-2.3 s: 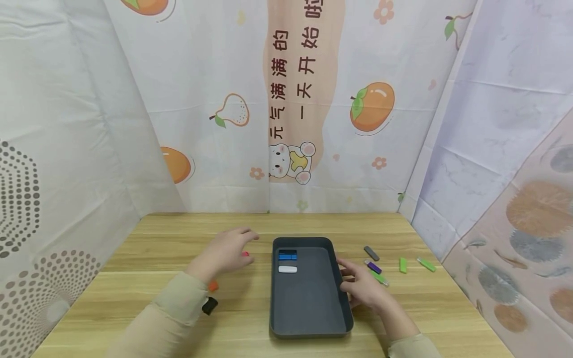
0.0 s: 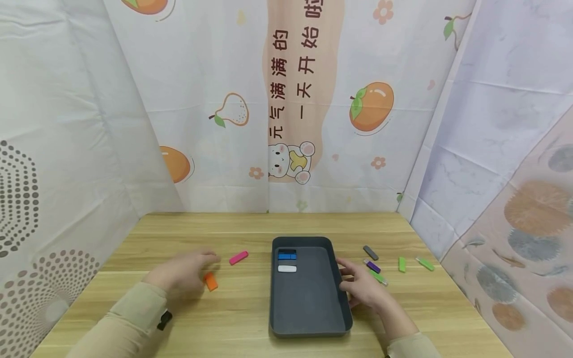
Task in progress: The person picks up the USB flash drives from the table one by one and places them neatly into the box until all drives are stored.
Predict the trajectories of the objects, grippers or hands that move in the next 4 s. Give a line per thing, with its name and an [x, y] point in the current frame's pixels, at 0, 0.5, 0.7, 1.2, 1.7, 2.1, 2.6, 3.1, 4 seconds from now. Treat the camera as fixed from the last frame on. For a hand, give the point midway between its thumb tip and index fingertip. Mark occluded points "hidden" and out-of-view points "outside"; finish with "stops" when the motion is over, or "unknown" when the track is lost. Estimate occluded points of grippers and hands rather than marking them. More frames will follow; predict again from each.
orange USB flash drive: [210, 281] [210, 282] [210, 282] [210, 282] [211, 283] [211, 283] [211, 283] [212, 282] [218, 271]
left hand: [203, 276] [201, 287] [201, 288] [200, 288] [199, 288] [200, 288] [199, 288] [201, 289] [210, 279]

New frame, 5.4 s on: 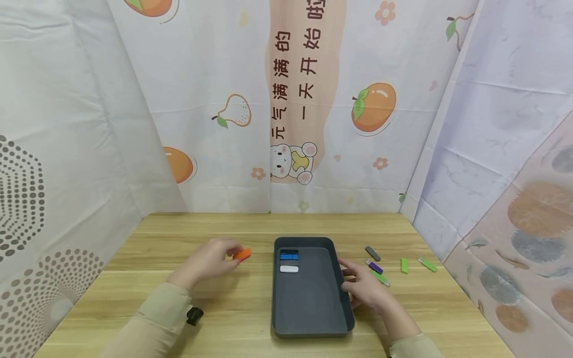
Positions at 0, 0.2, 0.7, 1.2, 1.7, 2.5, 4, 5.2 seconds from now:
orange USB flash drive: [242, 255] [248, 254] [259, 253] [272, 252] [281, 253] [290, 259] [290, 274] [290, 275]
left hand: [238, 261] [244, 261] [256, 260] [268, 258] [278, 260] [286, 266] [284, 279] [284, 281]

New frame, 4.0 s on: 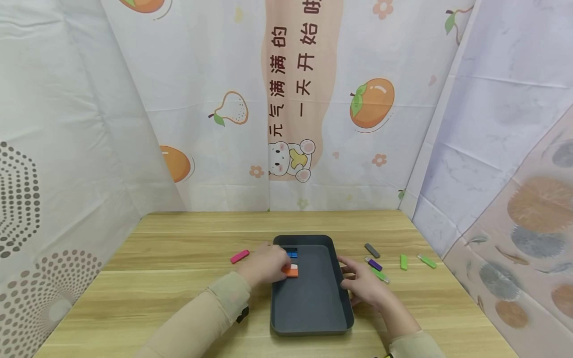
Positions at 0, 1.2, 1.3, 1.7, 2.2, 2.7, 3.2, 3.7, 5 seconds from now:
left hand: [283, 278] [283, 279] [284, 279] [286, 276] [287, 261] [279, 242] [264, 227] [251, 228] [238, 260]

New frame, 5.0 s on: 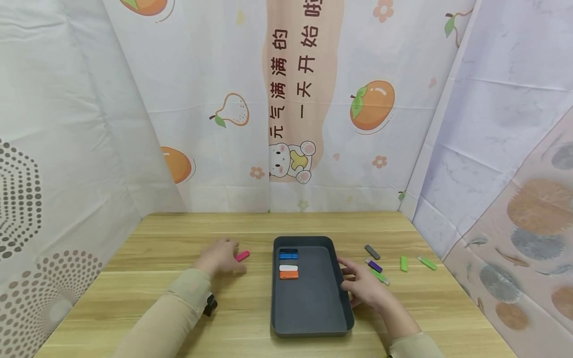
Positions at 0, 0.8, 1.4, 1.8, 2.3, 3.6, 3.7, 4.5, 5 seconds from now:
pink USB flash drive: [241, 258] [242, 257] [242, 257] [241, 257] [242, 257] [253, 238] [254, 236] [273, 240] [282, 249]
left hand: [238, 261] [236, 270] [232, 266] [232, 265] [233, 264] [247, 244] [249, 243] [268, 246] [275, 258]

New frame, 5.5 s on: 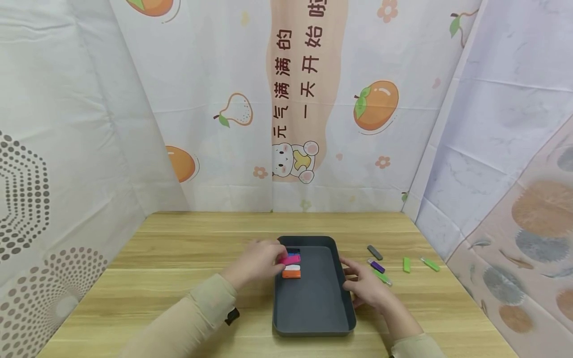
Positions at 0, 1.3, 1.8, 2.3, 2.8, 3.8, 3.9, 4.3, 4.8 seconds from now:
pink USB flash drive: [290, 260] [292, 278] stops
left hand: [282, 268] [284, 284] [283, 287] [284, 287] [286, 280] [284, 251] [283, 250] [282, 244] [278, 247]
right hand: [340, 274] [340, 274] [341, 275] [341, 275] [341, 275] [343, 263] [343, 262] [343, 250] [341, 238]

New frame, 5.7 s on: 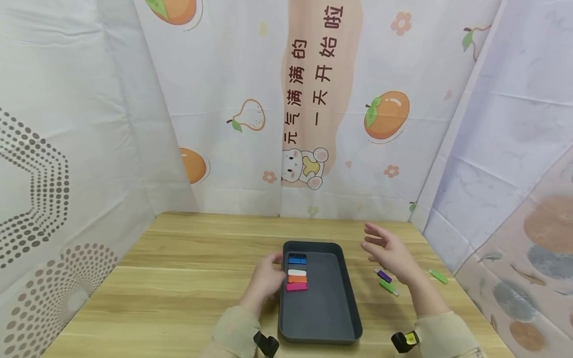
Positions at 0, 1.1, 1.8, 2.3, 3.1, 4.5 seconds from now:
right hand: [364, 236] [377, 230] [385, 237] [389, 248] [385, 259] [385, 267]

